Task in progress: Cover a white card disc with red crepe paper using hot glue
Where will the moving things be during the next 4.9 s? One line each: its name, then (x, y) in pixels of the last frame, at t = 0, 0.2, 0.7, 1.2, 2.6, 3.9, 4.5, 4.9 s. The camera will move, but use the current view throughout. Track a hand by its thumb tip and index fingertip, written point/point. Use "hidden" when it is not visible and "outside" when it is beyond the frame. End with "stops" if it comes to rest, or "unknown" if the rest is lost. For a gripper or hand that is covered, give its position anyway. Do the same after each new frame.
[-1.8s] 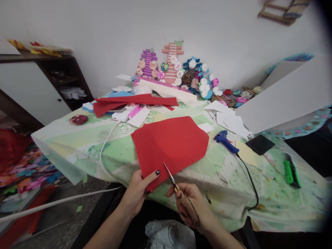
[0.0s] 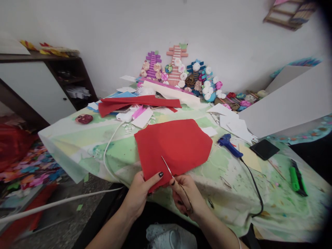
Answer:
gold-handled scissors: (175, 181) (175, 180) (172, 177) (172, 176) (175, 169) (166, 162) (163, 158) (160, 155)
left hand: (165, 173)/(164, 173) (165, 172)/(164, 169) (165, 173)/(165, 167) (164, 172)/(163, 168) (158, 166)/(158, 163) stops
right hand: (170, 174)/(170, 190) (172, 173)/(173, 191) (168, 169)/(167, 182) (162, 172)/(166, 180) (172, 162)/(174, 169) (162, 156)/(164, 164) (157, 152)/(162, 159) (154, 149)/(160, 157)

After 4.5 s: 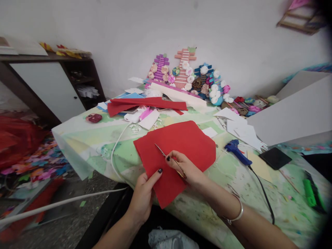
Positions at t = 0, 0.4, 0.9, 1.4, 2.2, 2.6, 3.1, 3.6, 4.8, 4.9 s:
gold-handled scissors: (171, 161) (168, 158) (165, 153) (161, 152) (157, 151) (156, 151) (156, 152) (158, 147) (156, 147) (160, 147)
red crepe paper offcut strip: hidden hidden hidden hidden (156, 177) (155, 177) (156, 175) (158, 174) (146, 174) (144, 172)
left hand: (164, 170)/(164, 164) (164, 171)/(164, 166) (163, 172)/(164, 170) (164, 173)/(164, 171) (163, 174)/(164, 175) (163, 175)/(165, 176) (165, 175)/(166, 176) (160, 174)/(163, 173) (141, 154)/(139, 147) (139, 152)/(137, 146)
right hand: (165, 155)/(169, 163) (162, 152)/(167, 160) (159, 147)/(164, 157) (152, 146)/(162, 155) (144, 143)/(154, 153) (144, 143)/(153, 153) (141, 146)/(153, 152) (149, 138)/(159, 150) (146, 141)/(154, 150) (151, 140)/(158, 149)

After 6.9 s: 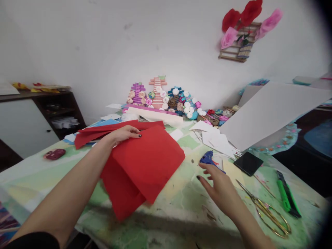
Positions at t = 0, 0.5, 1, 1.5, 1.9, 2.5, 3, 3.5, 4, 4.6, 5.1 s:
large red crepe paper piece: (145, 160) (150, 124) (173, 137) (166, 141) (165, 141) (167, 140) (168, 142) (171, 142) (176, 135) (179, 131) (177, 138)
left hand: (143, 136)/(142, 138) (172, 127)/(173, 127) (167, 145)/(176, 139) (154, 145)/(154, 146) (155, 144)/(156, 145) (156, 144)/(161, 144) (158, 146)/(163, 144) (160, 152)/(160, 153) (163, 146)/(161, 141) (169, 135)/(166, 135) (162, 140)/(163, 142)
right hand: (201, 175)/(198, 165) (193, 134)/(179, 134) (190, 144)/(192, 141) (187, 142)/(186, 141) (177, 151)/(176, 155) (173, 156)/(167, 147) (174, 154)/(172, 153) (185, 149)/(180, 149) (200, 143)/(199, 141) (194, 142)/(192, 135) (190, 142)/(189, 139)

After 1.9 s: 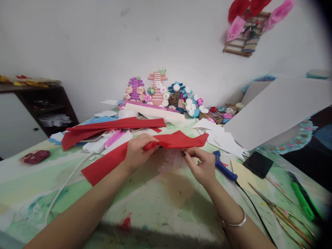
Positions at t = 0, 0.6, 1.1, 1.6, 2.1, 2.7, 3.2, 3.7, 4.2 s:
large red crepe paper piece: (175, 141) (179, 141) (179, 143) (179, 142) (189, 134) (198, 129) (192, 138) (177, 144) (179, 144)
left hand: (160, 144)/(160, 145) (161, 145)/(167, 145) (163, 147)/(169, 145) (166, 154)/(167, 156) (169, 147)/(168, 141) (177, 134)/(173, 134) (168, 140)/(168, 142) (163, 160)/(162, 163) (166, 157)/(165, 158)
right hand: (185, 153)/(184, 157) (180, 159)/(173, 148) (181, 156)/(178, 154) (194, 150)/(187, 150) (211, 143)/(209, 141) (206, 143)/(203, 134) (201, 142)/(198, 138) (197, 140)/(190, 155) (201, 142)/(194, 142)

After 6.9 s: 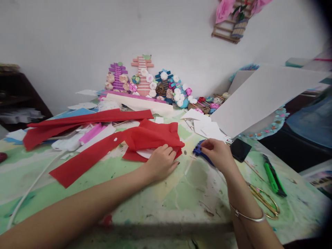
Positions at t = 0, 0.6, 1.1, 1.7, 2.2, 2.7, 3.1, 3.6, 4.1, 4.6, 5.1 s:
left hand: (178, 161)/(173, 159) (177, 158)/(172, 163) (174, 158)/(171, 165) (171, 151)/(168, 157) (169, 151)/(167, 156) (167, 151)/(169, 150) (166, 153)/(170, 153) (166, 153)/(169, 154) (167, 151)/(169, 152) (171, 156)/(168, 155) (173, 161)/(175, 163)
right hand: (202, 148)/(199, 147) (183, 147)/(181, 150) (185, 147)/(183, 150) (185, 147)/(182, 146) (185, 151)/(181, 152) (180, 144)/(179, 146) (187, 151)/(179, 143) (184, 149)/(180, 149) (183, 149)/(182, 150) (193, 146)/(191, 145) (205, 160)/(210, 157)

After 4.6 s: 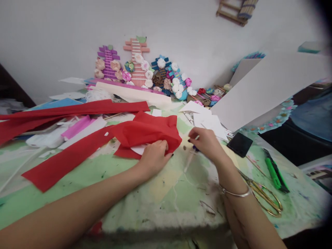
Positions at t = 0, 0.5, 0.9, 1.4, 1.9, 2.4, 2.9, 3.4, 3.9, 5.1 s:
blue hot glue gun: (198, 146) (204, 146) (205, 146) (212, 163) (194, 155) (214, 160) (239, 165) (192, 158) (188, 155) (187, 155)
translucent glue stick: (188, 163) (188, 163) (188, 163) (186, 160) (184, 157) (182, 155) (125, 79) hidden hidden hidden
left hand: (170, 152)/(166, 152) (172, 158)/(174, 160) (165, 154)/(170, 156) (161, 147)/(165, 149) (159, 144)/(162, 147) (185, 170)/(189, 155) (124, 97)/(123, 111) (125, 108)/(121, 105) (153, 152)/(156, 153) (148, 148)/(150, 154)
right hand: (193, 141)/(191, 140) (206, 156)/(211, 153) (207, 153)/(209, 150) (204, 170)/(207, 181) (190, 162)/(196, 173) (205, 168)/(198, 168) (224, 172)/(218, 170) (188, 164)/(191, 178) (185, 160)/(187, 168) (182, 162)/(185, 172)

